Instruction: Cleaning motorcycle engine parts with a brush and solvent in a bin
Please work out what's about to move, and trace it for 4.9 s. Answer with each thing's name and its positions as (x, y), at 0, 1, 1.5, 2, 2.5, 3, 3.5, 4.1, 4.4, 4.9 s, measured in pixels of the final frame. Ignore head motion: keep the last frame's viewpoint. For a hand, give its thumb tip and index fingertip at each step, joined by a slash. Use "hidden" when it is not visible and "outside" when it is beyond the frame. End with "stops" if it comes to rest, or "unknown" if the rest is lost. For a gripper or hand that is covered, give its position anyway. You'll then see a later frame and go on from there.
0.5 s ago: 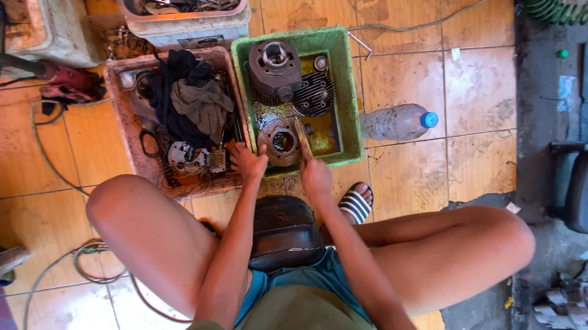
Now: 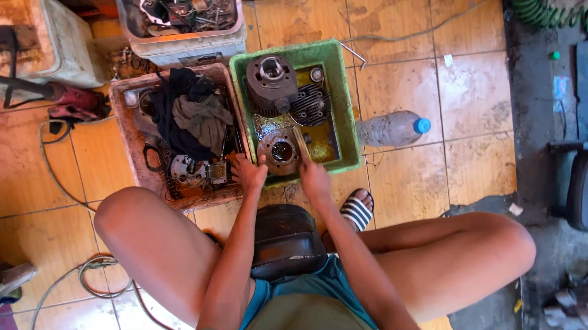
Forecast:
yellow-handled brush: (301, 147) (297, 149) (284, 146) (289, 138) (273, 150) (283, 143) (280, 141) (273, 163) (279, 167) (285, 168)
left hand: (265, 156)/(245, 157) (264, 155)/(246, 156) (265, 154)/(247, 155) (264, 155)/(247, 156) (263, 153)/(243, 155) (272, 180)/(261, 157) (244, 175)/(242, 160) (243, 159)/(241, 147) (247, 161)/(248, 144) (255, 164)/(267, 147)
right hand: (300, 165)/(298, 151) (294, 170)/(292, 157) (281, 165)/(290, 171) (289, 156)/(297, 164) (279, 169)/(281, 169) (292, 156)/(288, 148) (290, 159)/(294, 160) (285, 179)/(286, 178) (294, 182)/(289, 179) (302, 173)/(297, 171)

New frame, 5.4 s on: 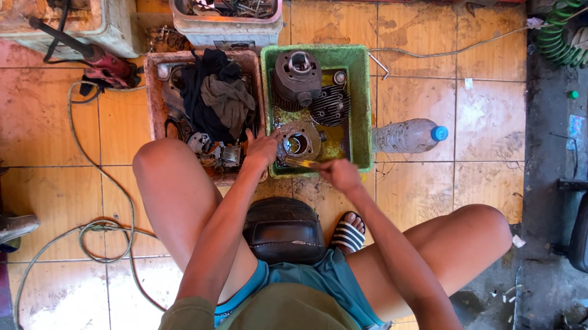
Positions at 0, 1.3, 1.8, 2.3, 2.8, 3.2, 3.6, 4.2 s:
yellow-handled brush: (304, 163) (300, 162) (317, 143) (323, 136) (289, 145) (288, 151) (287, 156) (313, 163)
left hand: (269, 151)/(283, 136) (268, 151)/(278, 137) (270, 153)/(281, 137) (267, 143)/(271, 136) (268, 140)/(273, 125) (263, 138)/(265, 126) (266, 141)/(271, 124) (275, 144)/(280, 131)
right hand: (321, 176)/(317, 172) (312, 173)/(310, 165) (317, 168)/(314, 155) (324, 159)/(321, 142) (300, 165)/(297, 159) (293, 163)/(291, 160) (288, 173)/(300, 176) (325, 169)/(325, 166)

